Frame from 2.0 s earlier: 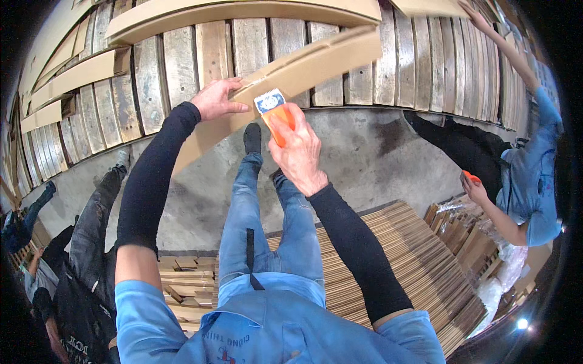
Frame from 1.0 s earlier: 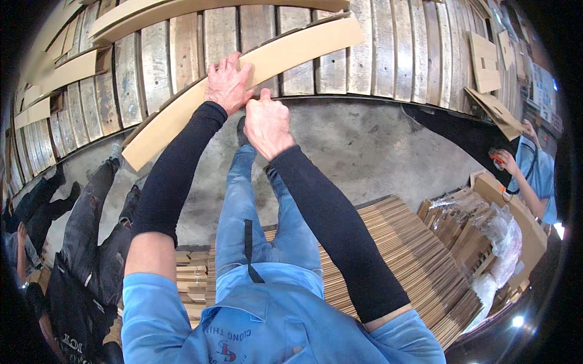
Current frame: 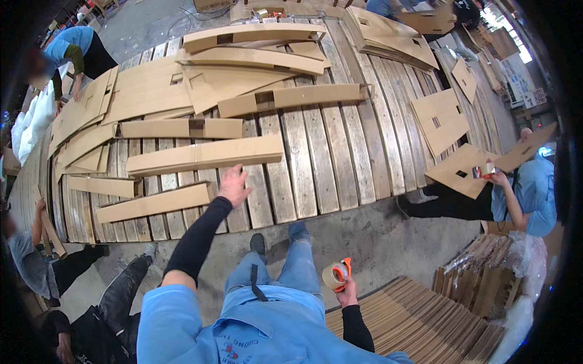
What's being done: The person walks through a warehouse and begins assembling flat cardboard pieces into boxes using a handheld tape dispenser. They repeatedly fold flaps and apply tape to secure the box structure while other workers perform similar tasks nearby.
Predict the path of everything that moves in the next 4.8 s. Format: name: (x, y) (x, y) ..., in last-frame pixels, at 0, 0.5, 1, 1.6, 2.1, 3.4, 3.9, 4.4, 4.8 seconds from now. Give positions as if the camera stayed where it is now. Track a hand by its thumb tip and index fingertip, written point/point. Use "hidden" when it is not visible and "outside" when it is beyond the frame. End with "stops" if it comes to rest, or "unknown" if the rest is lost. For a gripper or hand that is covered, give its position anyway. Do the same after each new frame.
orange tape dispenser: (338, 274) (369, 203) (373, 201) (383, 180) (400, 201) (407, 180) (401, 175) (379, 162) (376, 159)
creased cardboard piece with square cutouts: (228, 82) (228, 82) (237, 93) (287, 35) (365, 126) (352, 181) (344, 168) stops
left hand: (250, 190)/(244, 174) (262, 100)/(256, 94) (281, 86)/(279, 75) (277, 7)/(275, 4) (387, 166)/(388, 158) (384, 208)/(384, 199) (355, 219)/(356, 211) (334, 207)/(328, 200) (343, 184)/(320, 164)
right hand: (344, 276)/(339, 270) (376, 205)/(371, 199) (381, 201)/(375, 195) (389, 183)/(384, 176) (404, 190)/(400, 187) (409, 183)/(406, 177) (405, 176)/(402, 170) (383, 163)/(379, 151) (381, 161)/(377, 148)

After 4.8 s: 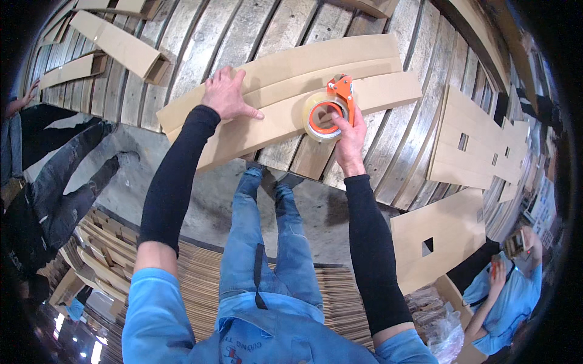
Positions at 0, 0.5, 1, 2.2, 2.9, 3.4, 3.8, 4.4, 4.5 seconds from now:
orange tape dispenser: (329, 109) (348, 121) (371, 142) (359, 146) (353, 143) (365, 182) (353, 150) hidden hidden
creased cardboard piece with square cutouts: (287, 100) (308, 143) (327, 136) (328, 129) (355, 123) (332, 131) (320, 127) (338, 115) (339, 117)
left hand: (256, 117)/(238, 73) (281, 157)/(276, 136) (309, 172)/(307, 161) (318, 146)/(319, 143) (329, 148)/(329, 125) (328, 154)/(324, 132) (341, 124)/(332, 106) (339, 134)/(335, 118) (336, 133)/(336, 119)
right hand: (333, 116)/(344, 96) (350, 126)/(356, 110) (373, 147)/(370, 131) (359, 168)/(360, 148) (353, 168)/(354, 149) (362, 200)/(362, 182) (353, 175)/(354, 155) (348, 164)/(347, 160) (346, 163)/(346, 160)

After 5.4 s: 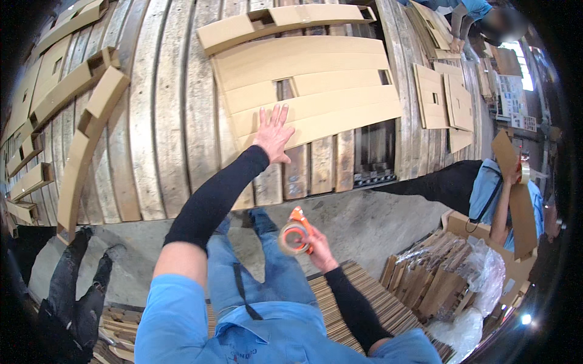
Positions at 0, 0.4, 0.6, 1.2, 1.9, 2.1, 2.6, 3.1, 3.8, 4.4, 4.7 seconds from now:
orange tape dispenser: (296, 234) (311, 235) (337, 217) (320, 147) (324, 133) (323, 137) (333, 157) (322, 109) (311, 101) (284, 107) (260, 112)
creased cardboard piece with square cutouts: (305, 91) (324, 95) (328, 96) (304, 130) (286, 137) (290, 140) (298, 135) (302, 140) (304, 145) (274, 194) (278, 150)
left hand: (284, 160)/(286, 127) (289, 152)/(292, 121) (268, 137)/(274, 126) (254, 158)/(238, 149) (274, 134)/(276, 122) (278, 138)/(278, 133) (284, 146)/(278, 144) (294, 165)/(286, 156) (295, 159)/(293, 153) (308, 177)/(300, 166) (291, 147)/(285, 139)
right hand: (302, 240)/(300, 224) (318, 242)/(318, 225) (343, 227)/(344, 207) (332, 156)/(328, 134) (332, 143)/(330, 127) (333, 146)/(331, 129) (340, 167)/(341, 146) (333, 113)/(331, 93) (323, 108)/(316, 79) unknown

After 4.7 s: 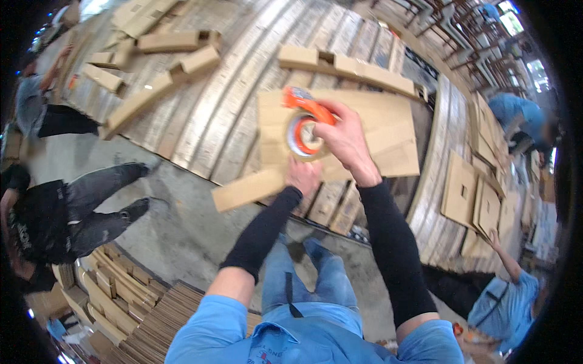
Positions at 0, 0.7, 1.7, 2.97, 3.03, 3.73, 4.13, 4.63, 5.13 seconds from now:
orange tape dispenser: (307, 123) (311, 145) (322, 149) (333, 172) (338, 178) (327, 171) (321, 158) (382, 207) (387, 215)
creased cardboard piece with square cutouts: (310, 173) (300, 157) (310, 158) (315, 157) (318, 156) (309, 141) (308, 137) (247, 72) (247, 72)
left hand: (321, 176)/(319, 169) (307, 168)/(304, 160) (307, 177)/(305, 167) (309, 182)/(306, 167) (309, 178)/(304, 163) (308, 157)/(302, 143) (312, 147)/(311, 131) (313, 196)/(322, 172) (317, 174)/(320, 166)
right hand: (318, 129)/(320, 109) (318, 144)/(322, 142) (328, 161)/(328, 155) (336, 192)/(335, 175) (340, 197)/(339, 179) (330, 186)/(330, 169) (330, 166)/(332, 157) (384, 207)/(378, 200) (392, 208)/(383, 203)

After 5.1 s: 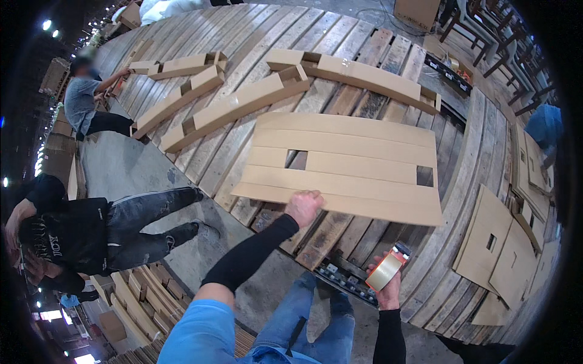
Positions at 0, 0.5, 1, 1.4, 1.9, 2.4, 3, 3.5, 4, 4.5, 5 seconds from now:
orange tape dispenser: (387, 268) (361, 245) (362, 215) (349, 209) (407, 320) (417, 318) (422, 325) (429, 348) (454, 307) (462, 301) (450, 301)
creased cardboard piece with square cutouts: (342, 167) (343, 211) (336, 204) (324, 217) (424, 265) (436, 296) (439, 310) (434, 320) (436, 302) (433, 293) (429, 293)
left hand: (314, 213)/(320, 205) (312, 227)/(312, 221) (321, 199)/(307, 182) (306, 225)/(291, 217) (367, 274)/(375, 266) (415, 269)/(421, 267) (395, 311)/(401, 301) (402, 318)/(408, 315) (416, 304)/(421, 302) (425, 302)/(430, 296) (423, 305)/(428, 300)
right hand: (393, 261)/(385, 253) (364, 247)/(367, 233) (361, 217)/(361, 209) (350, 211)/(351, 197) (423, 310)/(417, 293) (419, 319)/(432, 307) (434, 330)/(430, 310) (438, 348)/(439, 334) (454, 307)/(461, 301) (459, 310)/(470, 298) (448, 307)/(451, 301)

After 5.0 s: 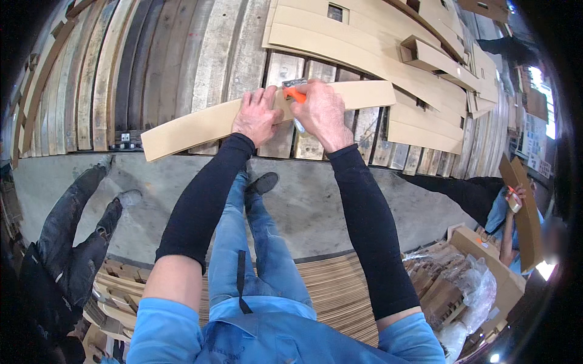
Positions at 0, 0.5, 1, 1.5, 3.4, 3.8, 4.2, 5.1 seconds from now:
orange tape dispenser: (295, 96) (303, 140) (308, 129) (317, 166) (359, 209) (366, 228) (399, 227) (431, 163)
creased cardboard piece with square cutouts: (269, 107) (270, 105) (285, 129) (285, 130) outside hidden hidden hidden
creased cardboard piece with square cutouts: (426, 123) (426, 123) (426, 123) (426, 123) (426, 123) (434, 126) (453, 140) (417, 144)
left hand: (272, 127)/(275, 117) (273, 121)/(292, 105) (282, 146)/(276, 117) (286, 145)/(274, 124) (332, 133)/(331, 112) (374, 134)/(382, 127) (374, 134)/(373, 134) (348, 159)/(348, 151)
right hand: (297, 104)/(299, 96) (302, 157)/(304, 140) (305, 149)/(307, 131) (316, 185)/(317, 166) (369, 219)/(370, 204) (372, 235)/(369, 225) (404, 236)/(403, 220) (432, 169)/(430, 156)

